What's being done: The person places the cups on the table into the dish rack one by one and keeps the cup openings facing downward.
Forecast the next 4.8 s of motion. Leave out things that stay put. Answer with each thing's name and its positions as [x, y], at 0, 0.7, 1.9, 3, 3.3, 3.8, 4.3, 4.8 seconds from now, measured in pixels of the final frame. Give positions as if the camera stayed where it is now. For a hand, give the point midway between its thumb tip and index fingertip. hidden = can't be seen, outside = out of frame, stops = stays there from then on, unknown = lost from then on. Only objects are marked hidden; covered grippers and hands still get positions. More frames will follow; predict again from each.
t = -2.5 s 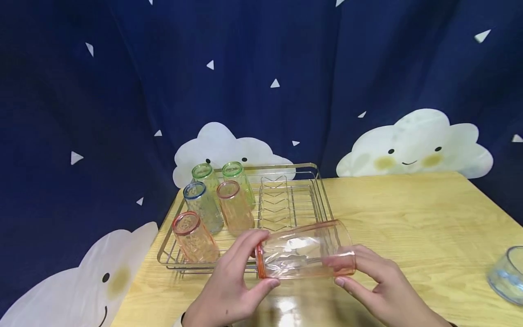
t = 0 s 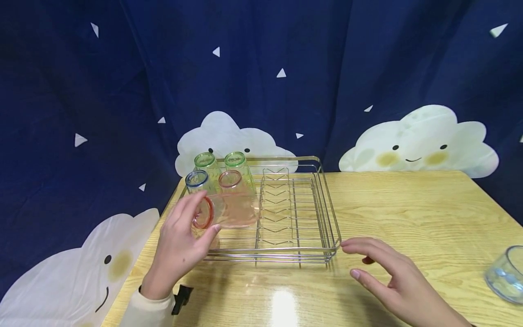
tall orange transparent cup: [229, 210] [226, 216] [232, 227] stops
left hand: [215, 209] [217, 213] [230, 215] [230, 216] [230, 218] [227, 217] [226, 212] [230, 214]
right hand: [347, 259] [345, 261] [345, 265] [348, 268] [347, 269] [355, 266] [371, 258] [384, 254]

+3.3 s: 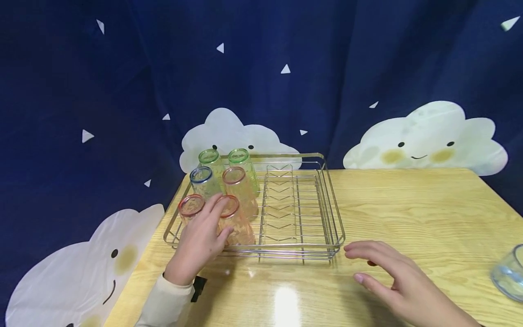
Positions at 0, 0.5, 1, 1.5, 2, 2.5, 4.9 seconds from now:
left hand: [233, 214] [231, 213] [229, 208] [234, 211] [235, 211] [241, 212] [247, 219]
right hand: [351, 266] [358, 262] [374, 255] [388, 251] [407, 244] [447, 231] unknown

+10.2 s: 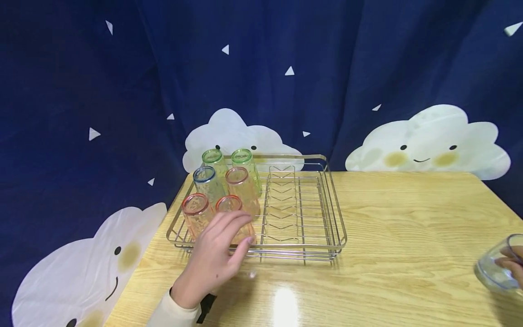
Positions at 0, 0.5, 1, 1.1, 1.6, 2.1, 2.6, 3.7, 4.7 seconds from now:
short blue transparent cup: [503, 263] [500, 248] [491, 234] [487, 232] [455, 225] [432, 221] [412, 217] [370, 222] [341, 227]
left hand: [255, 228] [256, 229] [258, 228] [258, 228] [260, 228] [262, 227] [263, 221] [280, 226] [304, 230]
right hand: [500, 250] [502, 241] [485, 229] [486, 228] [455, 229] [434, 228] [417, 228] [375, 234] [354, 242]

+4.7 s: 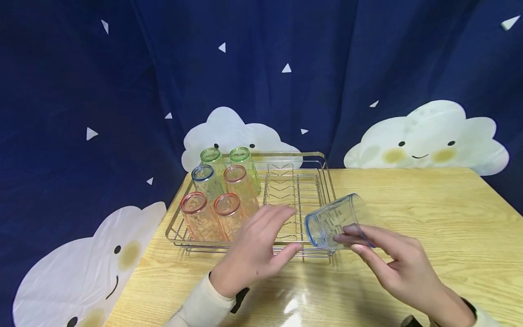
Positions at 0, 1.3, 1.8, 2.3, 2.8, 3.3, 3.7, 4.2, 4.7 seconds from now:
short blue transparent cup: [337, 223] [321, 232] [317, 229] [304, 203] [301, 175] [302, 165] [308, 168] [310, 172] [310, 175]
left hand: [301, 227] [307, 236] [304, 233] [293, 206] [292, 174] [297, 156] [304, 158] [308, 163] [310, 163]
right hand: [350, 238] [338, 247] [337, 247] [334, 240] [336, 238] [338, 238] [341, 241] stops

